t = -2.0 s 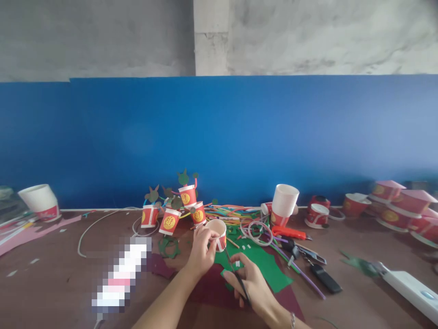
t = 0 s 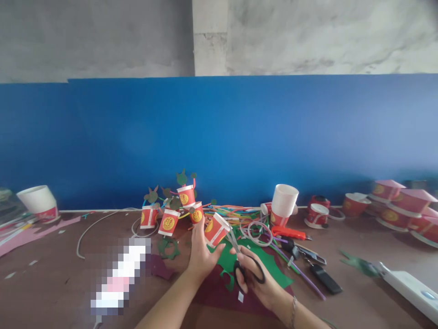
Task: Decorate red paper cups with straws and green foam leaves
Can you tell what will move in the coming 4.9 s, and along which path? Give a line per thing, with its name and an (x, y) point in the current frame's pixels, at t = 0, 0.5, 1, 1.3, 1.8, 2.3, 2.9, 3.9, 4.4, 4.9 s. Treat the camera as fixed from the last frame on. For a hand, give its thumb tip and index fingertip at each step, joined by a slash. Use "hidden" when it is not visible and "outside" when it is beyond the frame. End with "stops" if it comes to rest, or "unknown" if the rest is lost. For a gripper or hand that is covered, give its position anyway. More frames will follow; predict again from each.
red paper cup: (216, 229) (216, 229) (214, 230) (212, 229) (213, 228) (219, 234) (222, 238) (203, 236) (206, 238) (210, 239)
black-handled scissors: (242, 259) (243, 254) (247, 257) (243, 258) (242, 259) (239, 265) (247, 261) (238, 270) (239, 264) (230, 272)
left hand: (221, 243)/(204, 219) (216, 240)/(209, 224) (215, 236)/(209, 222) (213, 234)/(210, 220) (212, 233)/(207, 220) (214, 236)/(212, 225) (224, 244)/(213, 223) (205, 228)/(203, 223) (212, 233)/(206, 222) (212, 234)/(210, 224)
right hand: (238, 253)/(232, 254) (236, 257)/(238, 253) (244, 249)/(238, 257) (241, 255)/(237, 260) (237, 260)/(236, 259) (234, 268)/(234, 266) (247, 247)/(236, 263) (230, 274)/(234, 264) (230, 267)/(238, 257) (233, 269)/(235, 275)

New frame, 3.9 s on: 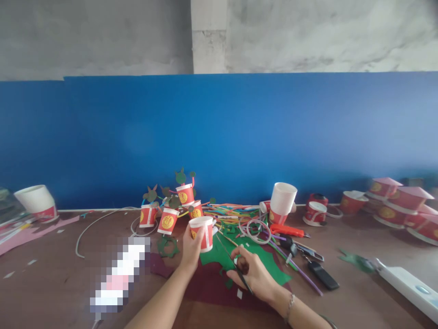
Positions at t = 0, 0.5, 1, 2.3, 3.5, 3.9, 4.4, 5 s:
red paper cup: (203, 234) (206, 237) (209, 237) (216, 240) (212, 240) (215, 241) (217, 244) (215, 239)
black-handled scissors: (237, 268) (239, 262) (229, 270) (223, 272) stops
long wooden stick: (231, 241) (231, 241) (231, 241) (254, 222) (243, 260) (246, 260) (243, 252) (242, 257)
left hand: (205, 227)/(203, 221) (211, 231)/(205, 221) (211, 232)/(209, 222) (221, 239)/(215, 226) (216, 233)/(212, 225) (218, 236)/(208, 221) (219, 237)/(214, 225) (213, 233)/(210, 222)
right hand: (229, 271)/(233, 262) (229, 264)/(237, 255) (233, 267)/(234, 272) (268, 215)/(265, 214) (259, 271)/(248, 272) (246, 261)/(240, 264) (239, 250)/(231, 251) (236, 253)/(229, 251)

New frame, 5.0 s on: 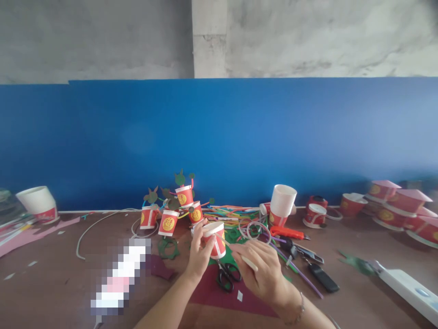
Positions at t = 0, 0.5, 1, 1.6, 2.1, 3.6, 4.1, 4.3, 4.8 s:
red paper cup: (216, 240) (215, 235) (215, 233) (211, 231) (217, 234) (219, 243) (219, 243) (218, 242) (216, 238)
long wooden stick: (242, 258) (233, 278) (247, 258) (244, 258) (250, 280) (232, 295) (235, 295) (235, 295) (232, 292)
left hand: (213, 235)/(210, 224) (212, 236)/(213, 233) (211, 235)/(211, 231) (209, 233)/(209, 239) (218, 241)/(217, 239) (223, 252)/(215, 228) (225, 254)/(215, 227) (226, 253)/(216, 227) (225, 249)/(214, 224)
right hand: (236, 254)/(229, 252) (232, 265)/(222, 271) (253, 260)/(238, 253) (241, 251)/(243, 270) (233, 255)/(232, 266) (234, 291)/(230, 301) (233, 286)/(232, 297) (232, 286)/(231, 297) (224, 271)/(224, 284)

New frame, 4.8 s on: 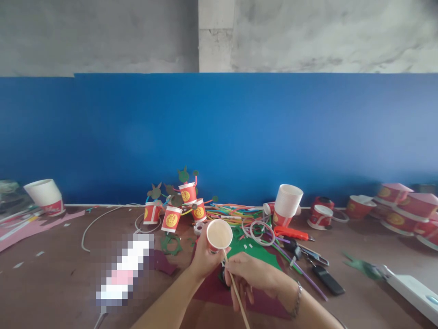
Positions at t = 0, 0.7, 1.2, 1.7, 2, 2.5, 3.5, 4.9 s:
red paper cup: (219, 236) (217, 233) (218, 233) (210, 229) (211, 229) (213, 230) (225, 240) (226, 243)
black-handled scissors: (224, 274) (224, 274) (224, 274) (224, 274) (224, 274) (232, 271) (235, 252) (240, 259)
long wooden stick: (236, 291) (250, 280) (254, 276) (257, 280) (256, 256) (259, 263) (271, 285) (271, 285)
left hand: (228, 247)/(218, 222) (223, 241)/(214, 220) (225, 241)/(215, 222) (217, 234)/(210, 222) (218, 234)/(208, 223) (221, 237)/(211, 222) (232, 252)/(223, 225) (230, 255)/(229, 232)
right hand: (227, 269)/(227, 283) (227, 244)/(228, 254) (227, 244)/(228, 253) (240, 268)/(244, 278) (252, 254)/(251, 262) (238, 271)/(224, 250) (243, 248)/(228, 239) (245, 255)/(229, 248)

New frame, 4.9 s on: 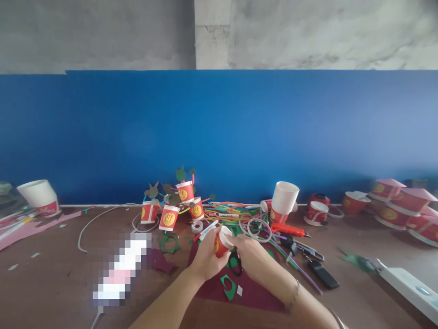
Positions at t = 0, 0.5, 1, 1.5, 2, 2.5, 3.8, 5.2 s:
red paper cup: (223, 241) (223, 241) (223, 242) (224, 242) (227, 244) (224, 239) (212, 228) (219, 233)
black-handled scissors: (235, 257) (236, 251) (237, 252) (236, 260) (239, 258) (241, 230) (241, 251) (240, 257)
long wooden stick: (265, 282) (265, 282) (265, 282) (265, 282) (265, 282) (265, 282) (265, 282) (256, 271)
left hand: (227, 253)/(226, 230) (226, 251)/(225, 230) (225, 251)/(225, 230) (226, 252)/(228, 231) (227, 251)/(226, 229) (229, 248)/(222, 225) (220, 236)/(207, 221) (223, 241)/(213, 227)
right hand: (242, 252)/(226, 246) (241, 252)/(224, 245) (240, 253)/(223, 245) (242, 254)/(226, 244) (246, 252)/(230, 247) (240, 231)/(235, 217) (256, 268)/(243, 248) (241, 253)/(234, 260)

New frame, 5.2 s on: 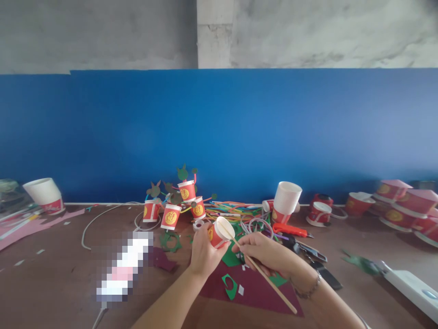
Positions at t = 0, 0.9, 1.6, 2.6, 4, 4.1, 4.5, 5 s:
red paper cup: (220, 232) (221, 234) (230, 248) (225, 243) stops
long wooden stick: (259, 271) (259, 269) (254, 270) (241, 230) (264, 231) (264, 231) (261, 232) (251, 234)
left hand: (224, 240)/(215, 226) (226, 242)/(218, 223) (234, 253)/(232, 238) (235, 251)/(228, 233) (238, 258)/(229, 230) stops
right hand: (243, 253)/(236, 259) (241, 251)/(236, 259) (233, 242)/(241, 258) (246, 218)/(247, 224) (235, 239)/(238, 249) (235, 238)/(238, 249) (234, 240)/(238, 251) (239, 240)/(230, 243)

